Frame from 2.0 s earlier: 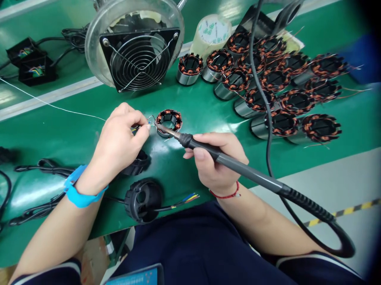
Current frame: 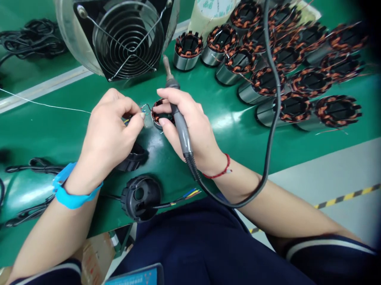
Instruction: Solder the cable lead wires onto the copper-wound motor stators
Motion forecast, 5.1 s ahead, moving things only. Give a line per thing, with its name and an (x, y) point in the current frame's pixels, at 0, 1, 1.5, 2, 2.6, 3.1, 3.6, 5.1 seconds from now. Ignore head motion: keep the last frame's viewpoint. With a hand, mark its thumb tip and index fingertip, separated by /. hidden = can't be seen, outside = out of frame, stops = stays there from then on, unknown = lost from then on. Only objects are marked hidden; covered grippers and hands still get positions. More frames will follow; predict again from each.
grey and black soldering iron: (181, 127) (232, 138) (233, 164) (230, 166) (228, 166) (222, 159) (194, 124) (182, 131)
thin silver solder wire: (54, 106) (61, 109) (54, 100) (59, 102) (61, 108) (59, 107) (50, 102) (4, 99)
left hand: (138, 114)/(141, 122) (140, 117)/(139, 122) (139, 118)/(139, 124) (138, 119)/(140, 126) (139, 118)/(140, 124) (139, 116)/(139, 124) (140, 116)/(139, 123) (135, 126)/(137, 128)
right hand: (161, 122)/(154, 99) (190, 118)/(183, 92) (190, 150)/(192, 139) (189, 153)/(191, 140) (186, 153)/(191, 139) (183, 147)/(185, 123) (171, 117)/(166, 90) (169, 122)/(158, 103)

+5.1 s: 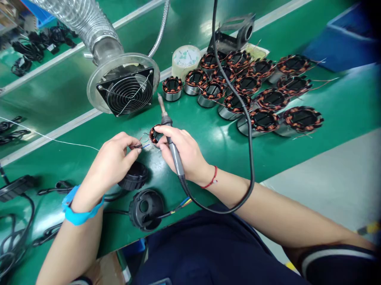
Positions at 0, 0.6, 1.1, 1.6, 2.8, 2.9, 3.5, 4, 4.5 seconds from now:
grey and black soldering iron: (174, 150) (175, 155) (176, 147) (178, 152) (231, 182) (229, 183) (226, 182) (224, 184) (221, 185)
thin silver solder wire: (60, 141) (25, 153) (43, 140) (58, 143) (87, 139) (91, 138) (96, 137) stops
black end cap with cable and lead wires: (133, 176) (132, 185) hidden hidden hidden hidden hidden hidden hidden
left hand: (139, 148)/(141, 150) (140, 145)/(142, 148) (152, 154)/(152, 156) (144, 151)/(146, 155) (149, 145)/(149, 152) stops
right hand: (164, 144)/(154, 131) (155, 150)/(149, 134) (155, 153)/(157, 131) (156, 153)/(153, 134) (190, 170)/(193, 159) (189, 169)/(192, 159) (189, 171)/(189, 160) (188, 171)/(188, 160) (187, 171)/(186, 162)

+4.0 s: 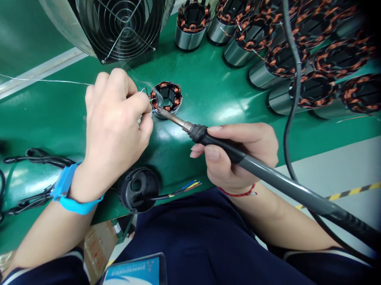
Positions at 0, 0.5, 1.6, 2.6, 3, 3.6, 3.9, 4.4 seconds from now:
grey and black soldering iron: (262, 172) (257, 173) (199, 106) hidden (179, 108) (182, 107) (178, 113) (181, 108)
thin silver solder wire: (51, 81) (53, 81) (21, 79) outside outside outside hidden hidden
copper-wound motor stator: (166, 99) (166, 99) (163, 98) (157, 97) (155, 99) (172, 123) (170, 123) (172, 119)
black end cap with cable and lead wires: hidden hidden (126, 156) (120, 152) (119, 150) (117, 151) (123, 145) (129, 138)
left hand: (147, 110)/(145, 120) (147, 110)/(145, 119) (143, 108)/(145, 116) (109, 91)/(116, 99) (134, 109)/(133, 123) (138, 112)/(129, 121) (158, 103)/(148, 112) (164, 100)/(154, 111)
right hand: (201, 148)/(204, 133) (200, 148)/(200, 134) (170, 105)/(161, 68) (260, 69)/(219, 61) (163, 101)/(150, 74) (162, 104)/(152, 83) (163, 106)/(152, 82) (168, 103)/(158, 75)

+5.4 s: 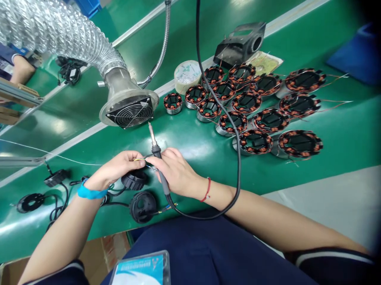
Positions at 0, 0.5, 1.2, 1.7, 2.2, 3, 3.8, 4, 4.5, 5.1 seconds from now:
grey and black soldering iron: (161, 171) (166, 171) (163, 168) (165, 170) (166, 170) (167, 170) (168, 164) (169, 160) (169, 117) (181, 140)
thin silver solder wire: (63, 158) (72, 161) (83, 160) (88, 162) (94, 160) (94, 160) (84, 158) (78, 154) (31, 151) (50, 174)
copper-wound motor stator: (156, 165) (158, 160) (159, 160) (161, 161) (162, 162) (162, 162) (166, 159) (161, 151) (117, 140) (117, 140)
copper-wound motor stator: (173, 103) (173, 103) (173, 103) (173, 103) (173, 103) (173, 103) (173, 103) (173, 103) (169, 104) (166, 136)
black end cap with cable and lead wires: (135, 179) (137, 181) (138, 182) (138, 183) (140, 183) (140, 183) (140, 187) (137, 179) (113, 158) (113, 158)
left hand: (149, 164)/(142, 166) (154, 162)/(148, 168) (149, 166)/(144, 167) (152, 165)/(145, 168) (153, 165)/(149, 166) (155, 164)/(150, 167) (158, 167)/(155, 175) (139, 151)/(140, 158) (87, 155)/(91, 161) (147, 166)/(149, 170)
right hand: (157, 169)/(146, 159) (158, 164)/(149, 156) (159, 165)/(149, 165) (160, 165)/(148, 164) (159, 165)/(150, 163) (160, 165)/(151, 161) (160, 157)/(153, 149) (161, 156)/(154, 144) (171, 120)/(164, 112) (181, 139)/(168, 128)

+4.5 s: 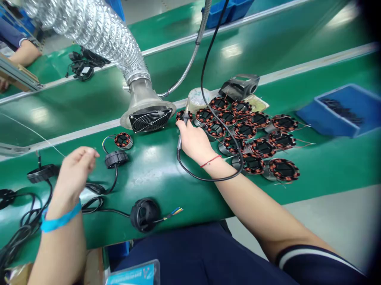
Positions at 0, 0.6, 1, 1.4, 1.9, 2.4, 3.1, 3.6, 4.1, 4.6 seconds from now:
grey and black soldering iron: (182, 129) (193, 151) (194, 163) (183, 173) (184, 175) (187, 172) (196, 174) (195, 186) (189, 187) (190, 187)
thin silver solder wire: (39, 135) (69, 162) (68, 146) (75, 147) (92, 144) (97, 163) (108, 140) stops
copper-wound motor stator: (183, 118) (177, 145) (169, 158) (170, 169) (172, 171) (176, 165) stops
black end cap with cable and lead wires: (145, 215) (145, 215) (145, 215) (145, 215) (145, 215) (145, 215) (143, 212) (146, 192) (154, 185) (153, 186)
left hand: (99, 150)/(100, 157) (160, 171)/(158, 175) (157, 149)/(156, 161) (160, 164)/(158, 167) (158, 172)/(155, 176) (166, 181)/(164, 186) (161, 213)/(159, 217) (157, 199)/(162, 198) (157, 187)/(161, 178) (164, 183)/(167, 182)
right hand: (184, 132)/(177, 124) (192, 150)/(181, 139) (187, 163)/(177, 151) (173, 177)/(167, 161) (170, 181)/(169, 163) (171, 174)/(175, 155) (179, 175)/(179, 156) (180, 184)/(175, 168) (172, 184)/(169, 171) (174, 184)/(170, 172)

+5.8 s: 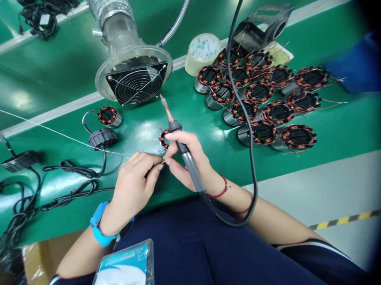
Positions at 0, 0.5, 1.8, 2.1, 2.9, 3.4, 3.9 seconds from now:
grey and black soldering iron: (189, 162) (199, 158) (209, 165) (207, 165) stops
thin silver solder wire: (74, 140) (73, 118) (88, 123) stops
black end cap with cable and lead wires: (146, 168) (136, 165) (137, 161) stops
left hand: (159, 163)/(163, 166) (151, 138)/(149, 144) (151, 133)/(151, 137) stops
right hand: (169, 159)/(165, 141) (178, 147)/(174, 125) (179, 157)/(184, 145) (180, 158)/(183, 146) (180, 156)/(179, 148) stops

